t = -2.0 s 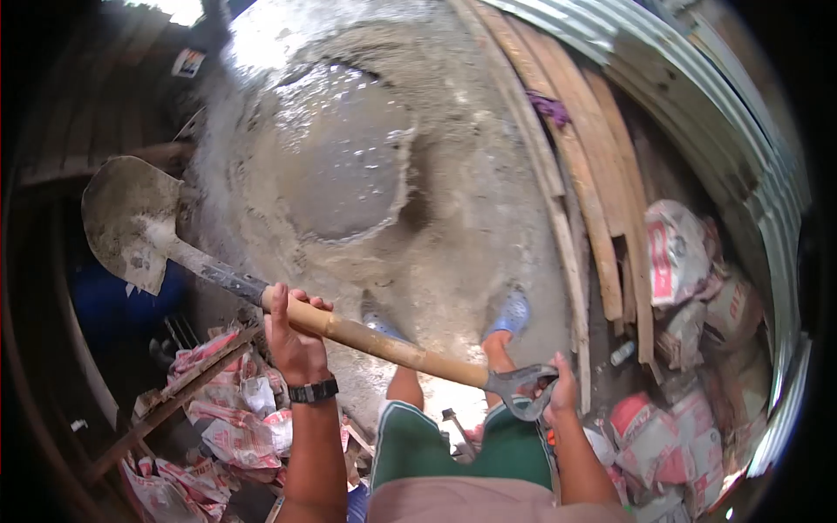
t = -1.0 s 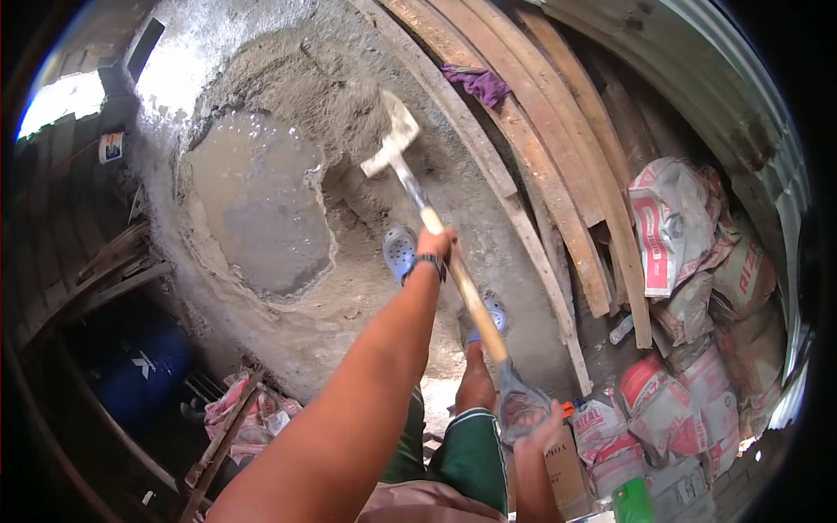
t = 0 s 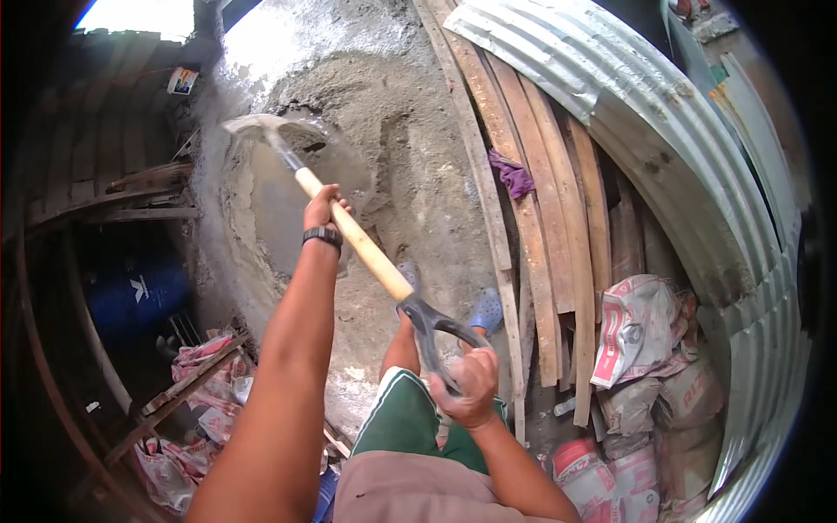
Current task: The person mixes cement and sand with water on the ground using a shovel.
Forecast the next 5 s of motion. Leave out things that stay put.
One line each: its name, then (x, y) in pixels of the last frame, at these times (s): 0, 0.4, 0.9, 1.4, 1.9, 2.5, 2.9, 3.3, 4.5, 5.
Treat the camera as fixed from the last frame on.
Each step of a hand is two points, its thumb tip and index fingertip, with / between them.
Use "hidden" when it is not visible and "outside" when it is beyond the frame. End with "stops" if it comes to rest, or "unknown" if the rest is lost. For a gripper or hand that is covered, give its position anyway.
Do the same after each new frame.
shovel with wooden shaft and black D-grip: (351, 229) (467, 251) (486, 259) (390, 118) (318, 104) (460, 119) (374, 59) (329, 87) (401, 66) (369, 53)
left hand: (336, 183)/(333, 191) (474, 225)/(469, 230) (501, 257)/(499, 261) (399, 105)/(399, 109) (316, 95)/(319, 105) (477, 117)/(476, 121) (372, 54)/(373, 57) (334, 79)/(334, 83) (406, 53)/(405, 61) (374, 51)/(374, 54)
right hand: (438, 374)/(457, 379) (615, 426)/(605, 429) (585, 420)/(572, 430) (500, 187)/(491, 207) (442, 196)/(457, 188) (624, 232)/(613, 249) (467, 47)/(465, 54) (463, 60)/(467, 72) (594, 107)/(588, 122) (465, 43)/(462, 50)

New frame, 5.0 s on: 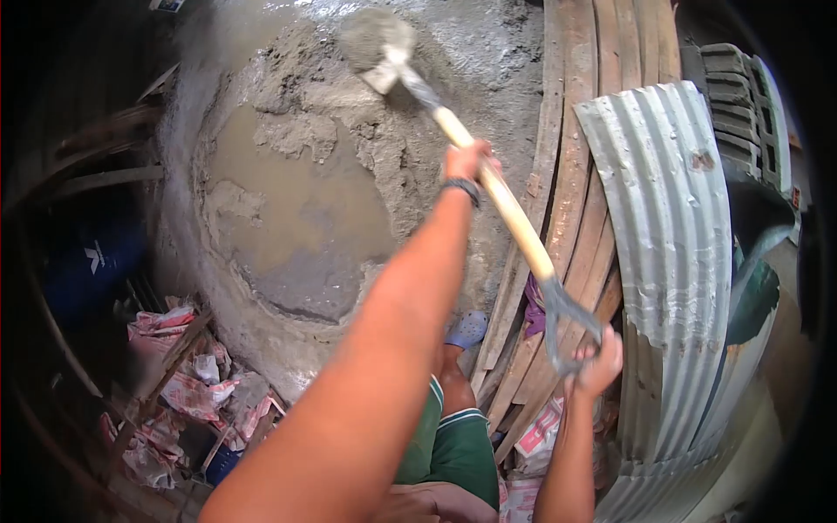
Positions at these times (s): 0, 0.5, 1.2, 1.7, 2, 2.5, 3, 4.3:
shovel with wooden shaft and black D-grip: (487, 175) (426, 140) (376, 369) (539, 355) (531, 294) (450, 331) (510, 464) (481, 491)
left hand: (486, 145)/(483, 149) (397, 94)/(396, 105) (374, 317)/(371, 327) (559, 341)/(552, 345) (544, 279)/(543, 284) (439, 243)/(430, 254) (532, 443)/(522, 438) (492, 464)/(484, 465)
right hand: (611, 330)/(601, 339) (655, 245)/(646, 274) (515, 497)/(531, 499) (585, 503)/(576, 503) (600, 446)/(592, 452) (570, 522)/(585, 519) outside outside

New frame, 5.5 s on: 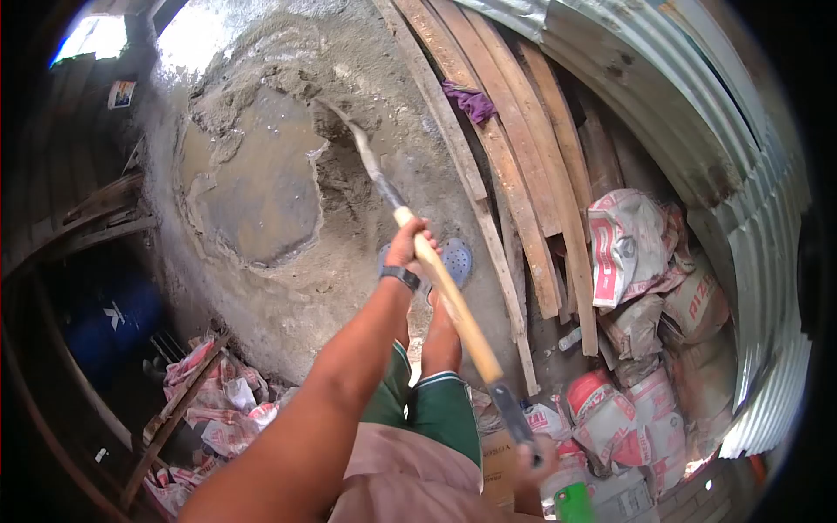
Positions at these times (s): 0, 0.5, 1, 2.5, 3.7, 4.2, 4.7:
shovel with wooden shaft and black D-grip: (429, 256) (397, 328) (437, 408) (382, 377) (403, 358) (386, 351) (439, 390)
left hand: (424, 219)/(424, 224) (389, 294)/(395, 306) (443, 394)/(443, 398) (373, 343)/(372, 346) (403, 324)/(402, 326) (391, 311)/(388, 315) (449, 379)/(446, 380)
right hand: (529, 444)/(541, 438) (505, 492)/(511, 488) (493, 514)/(487, 515) (495, 477)/(487, 480) (476, 472)/(469, 473) (407, 465)/(417, 465) (471, 504)/(466, 502)

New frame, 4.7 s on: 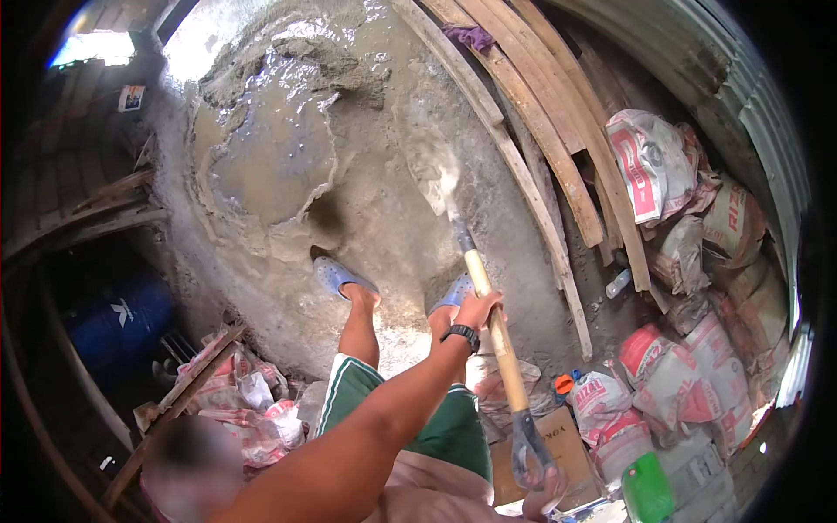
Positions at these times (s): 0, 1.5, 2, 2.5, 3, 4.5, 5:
shovel with wooden shaft and black D-grip: (490, 306) (91, 429) hidden (123, 430) (147, 375) (170, 393) (150, 322)
left hand: (501, 292)/(496, 297) (201, 430)/(209, 427) (201, 417)/(211, 412) (155, 355)/(162, 356) (165, 342)/(171, 342) (210, 340)/(216, 343) (207, 272)/(215, 271)
right hand: (554, 470)/(545, 471) (68, 462)/(78, 475) unknown

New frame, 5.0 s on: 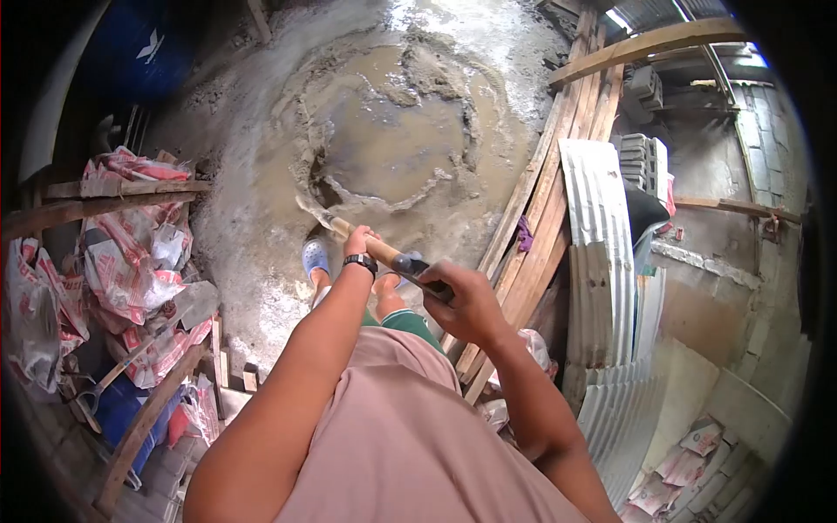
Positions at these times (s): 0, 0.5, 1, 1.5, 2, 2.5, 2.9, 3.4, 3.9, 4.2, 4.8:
shovel with wooden shaft and black D-grip: (374, 247) (400, 250) (358, 253) (336, 222) (336, 279) (320, 237) (315, 132) (320, 162) (337, 219) (363, 242) (410, 276)
left hand: (368, 225)/(369, 228) (381, 225)/(379, 230) (360, 232)/(363, 241) (352, 196)/(352, 201) (336, 254)/(335, 257) (323, 225)/(314, 226) (324, 122)/(305, 107) (327, 161)/(305, 143) (346, 221)/(323, 206) (370, 236)/(342, 223) (407, 256)/(373, 243)
right hand: (430, 294)/(429, 279) (490, 295)/(489, 278) (377, 296)/(370, 281) (376, 298)/(374, 276) (394, 333)/(398, 323) (379, 288)/(390, 283) (358, 170)/(346, 186) (361, 204)/(354, 219) (393, 270)/(389, 287) (423, 295)/(420, 313) (488, 329)/(482, 344)

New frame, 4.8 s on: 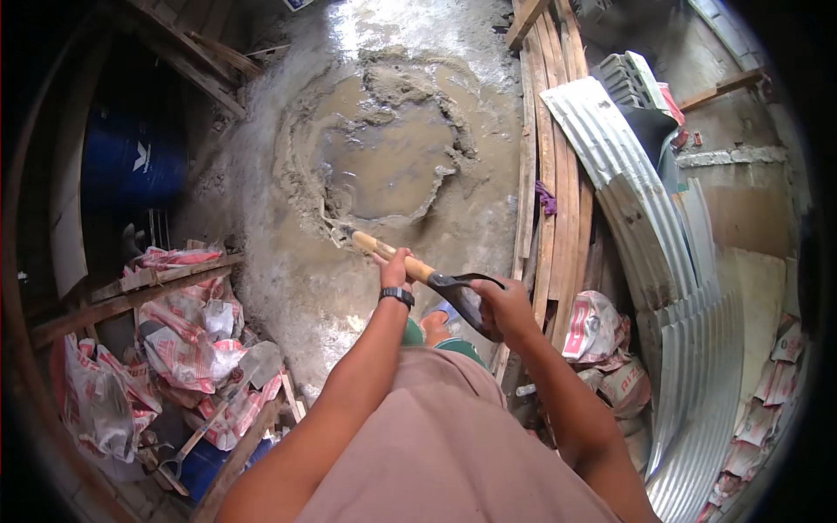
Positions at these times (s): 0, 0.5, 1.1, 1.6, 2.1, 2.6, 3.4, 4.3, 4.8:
shovel with wooden shaft and black D-grip: (405, 264) (452, 310) (535, 285) (529, 318) (507, 268) (530, 243) (493, 307) (529, 300) (489, 322)
left hand: (408, 250)/(378, 251) (425, 258)/(422, 271) (531, 234)/(528, 248) (535, 312)/(531, 314) (507, 263)/(505, 266) (523, 225)/(518, 228) (492, 302)/(490, 305) (533, 291)/(530, 294) (487, 315)/(487, 318)
right hand: (479, 284)/(482, 303) (604, 398)/(592, 403) (576, 414)/(569, 413) (568, 428)/(560, 432) (532, 372)/(525, 373) (539, 342)/(540, 343) (525, 403)/(519, 407) (565, 408)/(558, 408) (547, 407)/(542, 409)

